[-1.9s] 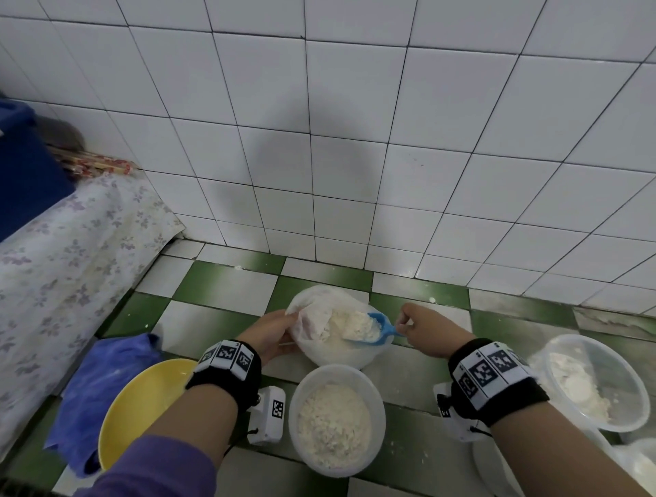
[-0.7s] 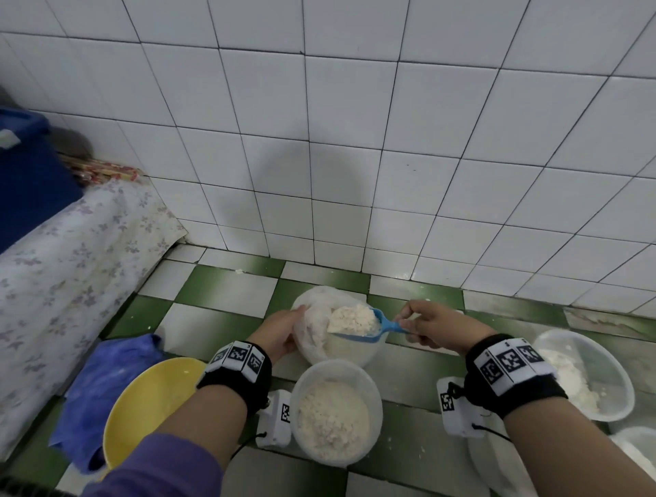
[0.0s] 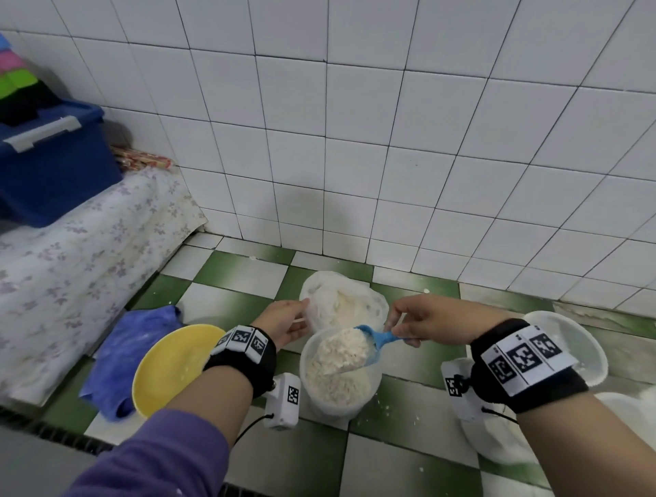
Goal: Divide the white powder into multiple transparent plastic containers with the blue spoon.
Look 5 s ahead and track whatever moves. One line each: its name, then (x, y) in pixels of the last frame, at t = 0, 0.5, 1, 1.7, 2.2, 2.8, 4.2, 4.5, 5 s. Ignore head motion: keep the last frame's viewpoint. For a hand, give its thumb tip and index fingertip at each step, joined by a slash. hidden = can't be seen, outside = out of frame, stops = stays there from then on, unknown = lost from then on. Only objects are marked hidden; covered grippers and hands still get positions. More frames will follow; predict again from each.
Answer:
blue plastic scoop: (364, 346) (346, 357) (352, 334) (365, 292) (358, 293) (371, 303) (354, 321) (359, 320) (363, 305)
plastic bag of white powder: (343, 303) (340, 303) (342, 301) (336, 305) (334, 304) (337, 301) (330, 302) stops
left hand: (309, 304)/(312, 310) (310, 307)/(307, 312) (310, 307)/(309, 314) (315, 312)/(321, 316) (328, 292)/(322, 304) (317, 283)/(315, 294) (319, 318)/(315, 318) (310, 307)/(305, 307) (306, 303)/(310, 310)
right hand: (390, 333)/(387, 337) (385, 334)/(375, 341) (397, 326)/(385, 328) (392, 290)/(385, 286) (381, 293)/(380, 291) (391, 293)/(393, 299) (363, 331)/(366, 334) (371, 327)/(373, 329) (383, 307)/(384, 312)

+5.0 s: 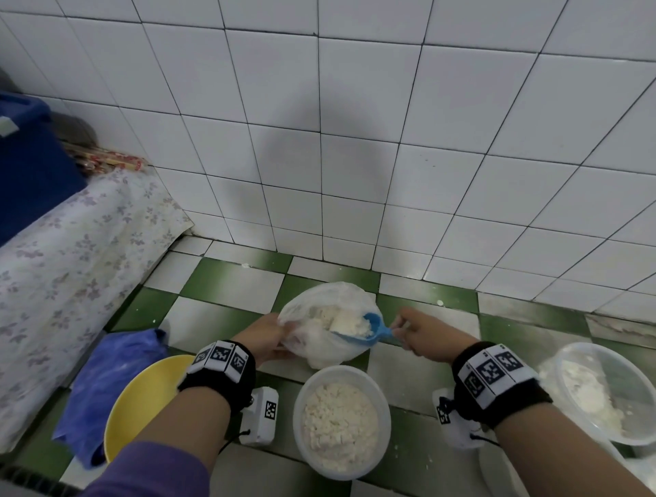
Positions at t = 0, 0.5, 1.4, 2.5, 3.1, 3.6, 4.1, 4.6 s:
blue plastic scoop: (369, 329) (380, 326) (378, 329) (364, 343) (368, 327) (379, 353) (352, 405) (362, 372)
plastic bag of white powder: (329, 324) (342, 322) (348, 321) (335, 325) (330, 318) stops
left hand: (303, 325)/(309, 330) (322, 317)/(318, 320) (336, 325)/(331, 326) (314, 325)/(317, 330) (307, 326)/(309, 327) (305, 325)/(308, 328) (304, 333)/(305, 335) (301, 336)/(303, 340)
right hand: (392, 332)/(393, 338) (403, 325)/(406, 330) (399, 333)/(402, 339) (380, 348)/(384, 353) (392, 332)/(392, 338) (418, 357)/(419, 362) (398, 401)/(384, 394) (417, 380)/(404, 376)

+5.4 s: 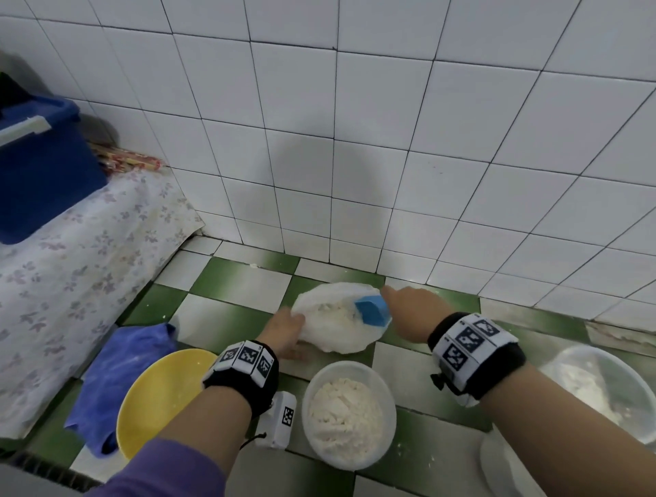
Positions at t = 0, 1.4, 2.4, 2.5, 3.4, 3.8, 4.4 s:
blue plastic scoop: (373, 310) (373, 341) (376, 340) (373, 341) (373, 347) (372, 346) (373, 341)
left hand: (301, 319)/(303, 318) (298, 321)/(305, 320) (331, 333)/(326, 331) (332, 338)/(328, 334) (341, 337)/(338, 338) (334, 336)/(328, 339) (320, 322)/(313, 318)
right hand: (393, 318)/(387, 304) (393, 345)/(395, 352) (396, 336)/(400, 341) (393, 338)/(397, 343) (391, 347)/(393, 353) (395, 346)/(396, 354) (394, 337)/(396, 344)

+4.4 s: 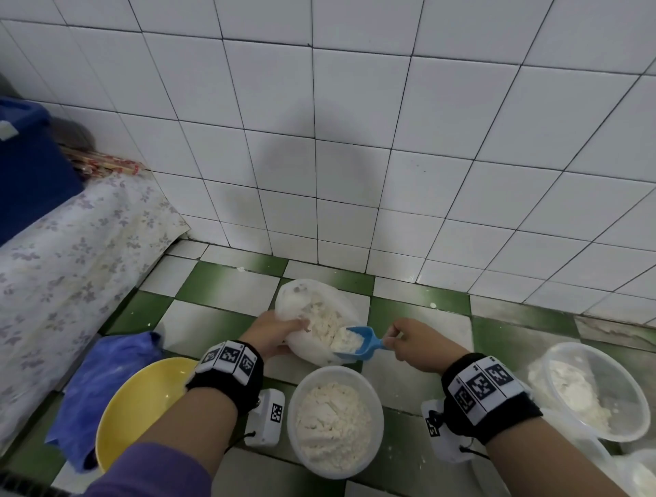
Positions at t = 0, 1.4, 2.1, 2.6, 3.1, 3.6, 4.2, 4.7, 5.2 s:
blue plastic scoop: (362, 343) (359, 344) (355, 338) (355, 344) (355, 327) (347, 345) (346, 347) (345, 350) (342, 350)
left hand: (309, 325)/(302, 321) (310, 328)/(310, 328) (295, 322)/(290, 321) (312, 318)/(308, 317) (304, 347)/(303, 332) (295, 313)/(292, 310) (308, 299)/(301, 310) (304, 295)/(301, 294) (306, 330)/(307, 317)
right hand: (383, 338)/(385, 345) (379, 344)/(380, 352) (374, 334)/(377, 341) (376, 343)/(378, 350) (380, 321)/(383, 330) (369, 344)/(370, 350) (365, 348)/(368, 357) (365, 351)/(368, 359) (358, 354)/(361, 363)

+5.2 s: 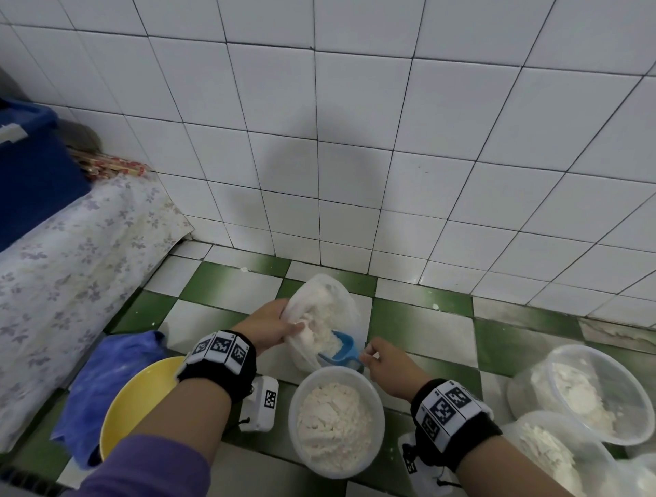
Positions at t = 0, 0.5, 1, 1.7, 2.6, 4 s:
blue plastic scoop: (343, 350) (356, 345) (348, 351) (355, 345) (360, 334) (362, 329)
left hand: (307, 330)/(309, 317) (296, 322)/(290, 307) (309, 338)/(314, 332) (305, 335)/(292, 333) (301, 326)/(294, 328) (314, 331)/(295, 334)
right hand: (360, 355)/(363, 364) (377, 343)/(377, 350) (363, 354)/(367, 362) (374, 341)/(378, 348) (395, 334)/(398, 345) (392, 328)/(388, 330)

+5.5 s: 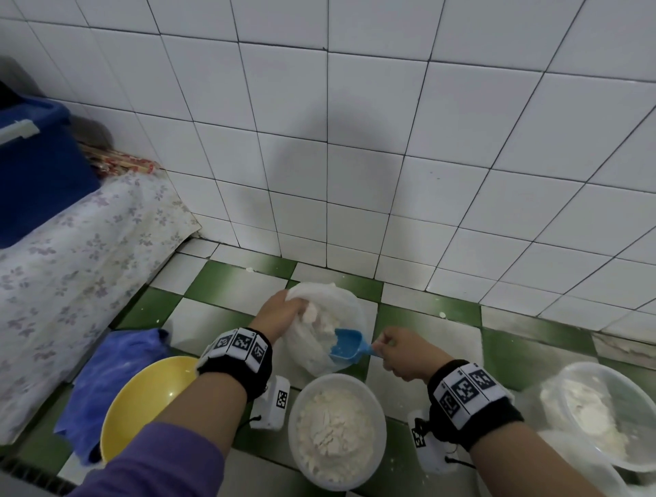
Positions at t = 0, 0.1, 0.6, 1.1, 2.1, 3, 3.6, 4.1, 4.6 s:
blue plastic scoop: (350, 346) (350, 348) (352, 348) (340, 356) (351, 345) (342, 334) (341, 352) (339, 354) (342, 349)
plastic bag of white powder: (323, 327) (323, 328) (321, 328) (323, 329) (323, 321) (310, 341) (309, 332) stops
left hand: (308, 305)/(308, 299) (312, 306)/(306, 302) (296, 352)/(290, 338) (310, 340)/(310, 331) (308, 313)/(305, 315) (282, 369)/(288, 342) (288, 298)/(279, 312) (302, 304)/(297, 306) (304, 315)/(294, 315)
right hand: (373, 345)/(374, 354) (373, 347)/(374, 357) (375, 346)/(376, 355) (364, 354)/(367, 365) (373, 344)/(375, 354) (371, 325)/(373, 338) (366, 349)/(369, 360) stops

